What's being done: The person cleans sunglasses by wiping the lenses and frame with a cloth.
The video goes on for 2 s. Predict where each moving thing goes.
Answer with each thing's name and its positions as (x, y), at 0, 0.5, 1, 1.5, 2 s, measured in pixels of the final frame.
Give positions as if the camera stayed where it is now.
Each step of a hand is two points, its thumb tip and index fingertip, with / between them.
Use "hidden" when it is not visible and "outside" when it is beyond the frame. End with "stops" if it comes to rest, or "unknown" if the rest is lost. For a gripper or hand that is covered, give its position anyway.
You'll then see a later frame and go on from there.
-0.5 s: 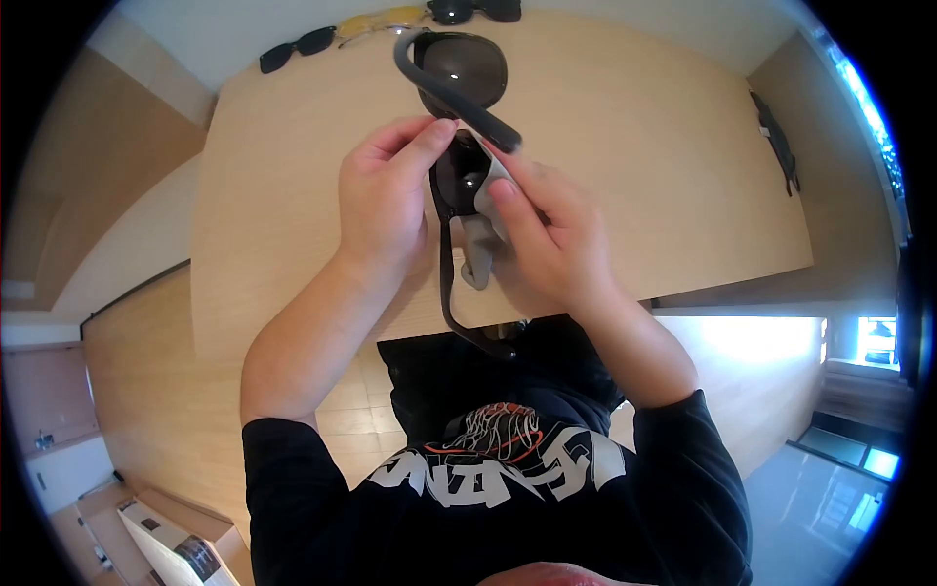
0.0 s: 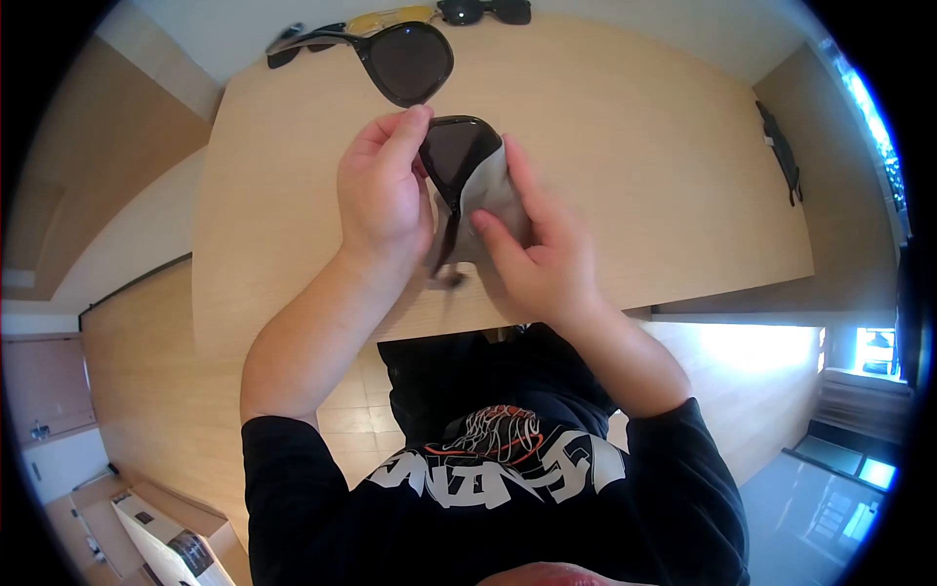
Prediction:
large black sunglasses: (430, 113) (454, 121) (486, 156) (484, 165) (499, 183)
gray cleaning cloth: (490, 202) (498, 214) (530, 217) (608, 94) (530, 160)
left hand: (407, 114)/(420, 115) (439, 118)/(445, 124) (471, 147)/(477, 153) (467, 162)/(470, 167) (490, 180)/(486, 188)
right hand: (490, 213)/(510, 141) (485, 225)/(504, 144) (533, 233)/(516, 174) (630, 106)/(622, 75) (534, 169)/(530, 110)

